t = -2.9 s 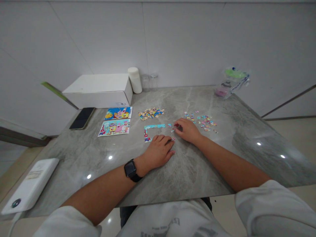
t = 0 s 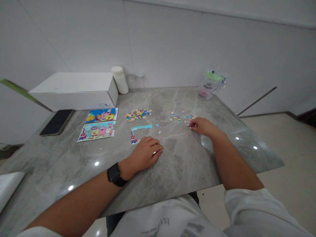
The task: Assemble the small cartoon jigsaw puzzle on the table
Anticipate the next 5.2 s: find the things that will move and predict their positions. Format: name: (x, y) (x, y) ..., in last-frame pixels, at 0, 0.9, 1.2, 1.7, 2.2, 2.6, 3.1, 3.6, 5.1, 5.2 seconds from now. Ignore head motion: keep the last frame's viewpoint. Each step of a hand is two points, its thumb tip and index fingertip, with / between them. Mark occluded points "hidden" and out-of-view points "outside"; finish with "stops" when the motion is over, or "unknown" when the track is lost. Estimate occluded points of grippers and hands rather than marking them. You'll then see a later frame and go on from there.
small pink and white puzzle piece: (191, 127) (164, 123) (161, 129) (159, 134) stops
left hand: (161, 151)/(163, 151) (161, 152)/(163, 151) (160, 151)/(163, 148) (161, 151)/(162, 143) stops
right hand: (192, 129)/(190, 128) (164, 123)/(166, 123) (164, 129)/(161, 130) (161, 134)/(158, 134) (161, 134)/(157, 134) (161, 135)/(157, 135) (163, 132)/(158, 132) (162, 132)/(157, 134) (162, 134)/(160, 135) (162, 134)/(160, 136)

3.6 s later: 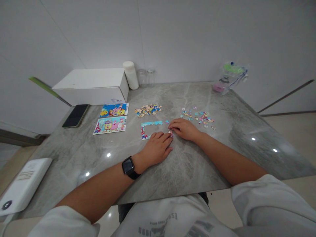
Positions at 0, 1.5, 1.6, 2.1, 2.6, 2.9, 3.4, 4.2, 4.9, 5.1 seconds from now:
right hand: (172, 129)/(168, 131) (173, 131)/(170, 132) (173, 131)/(171, 132) (173, 132)/(171, 133) (173, 132)/(172, 133) (173, 132)/(172, 132) (172, 130)/(169, 129) (172, 131)/(169, 128) (179, 120)/(176, 120) (205, 104)/(202, 103)

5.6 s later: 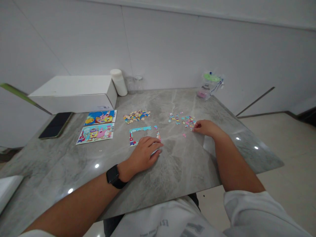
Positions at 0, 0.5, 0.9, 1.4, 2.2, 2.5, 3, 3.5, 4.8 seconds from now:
small pink patterned puzzle piece: (193, 129) (190, 130) (181, 127) (153, 130) (154, 133) (159, 135) stops
left hand: (159, 151)/(164, 147) (155, 146)/(158, 140) (155, 145)/(158, 139) (150, 138)/(150, 131) (151, 139)/(151, 135) (155, 144)/(155, 138) (158, 144)/(157, 139) (157, 148)/(159, 142) (157, 149)/(159, 144)
right hand: (194, 130)/(195, 130) (191, 132)/(191, 131) (180, 128)/(181, 128) (153, 131)/(155, 131) (155, 133)/(155, 134) (163, 134)/(160, 135) (162, 136)/(159, 138) stops

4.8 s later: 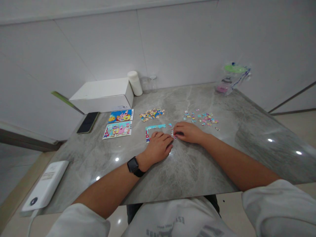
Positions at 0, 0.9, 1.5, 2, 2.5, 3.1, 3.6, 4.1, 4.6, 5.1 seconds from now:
small multicolored edge puzzle piece: hidden hidden hidden hidden hidden hidden hidden (217, 126) (195, 126) (192, 124)
right hand: (177, 135)/(175, 136) (199, 110)/(195, 103) (218, 116)/(216, 116) (215, 123)/(213, 122) (215, 124)/(214, 122) (218, 125)/(215, 123) (216, 125)/(214, 124) (217, 127)/(218, 126) (200, 127)/(198, 127) (195, 126)/(192, 125)

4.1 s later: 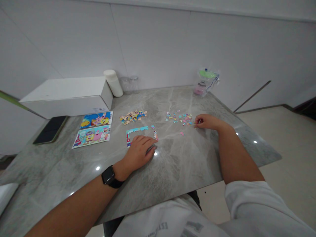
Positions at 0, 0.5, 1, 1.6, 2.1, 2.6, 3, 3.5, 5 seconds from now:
small multicolored edge puzzle piece: (195, 125) (177, 126) (174, 125) (174, 128) (155, 127) (154, 129) stops
right hand: (195, 126)/(197, 126) (181, 127)/(179, 128) (176, 126)/(173, 126) (178, 131)/(176, 131) (156, 128)/(159, 127) (155, 130)/(157, 130) (156, 129)/(156, 130) (156, 129)/(155, 129) (155, 127)/(153, 126)

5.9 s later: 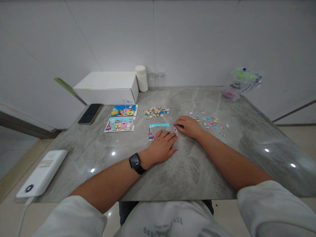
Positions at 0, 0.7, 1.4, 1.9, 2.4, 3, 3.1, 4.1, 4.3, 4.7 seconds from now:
small light blue puzzle piece: hidden hidden hidden hidden hidden hidden hidden (216, 120) (206, 114) (166, 122)
left hand: (177, 149)/(179, 138) (177, 150)/(178, 138) (177, 150)/(179, 138) (177, 149)/(179, 138) (178, 149)/(183, 141) (179, 151)/(184, 147) (179, 150)/(184, 147) (177, 148)/(183, 147) (173, 142)/(180, 138) (165, 127)/(163, 126)
right hand: (177, 126)/(173, 126) (177, 127)/(174, 127) (176, 128)/(174, 128) (177, 128)/(175, 128) (183, 119)/(179, 119) (222, 116)/(220, 114) (221, 118)/(218, 117) (215, 121)/(216, 121) (205, 116)/(206, 115) (166, 122)/(169, 121)

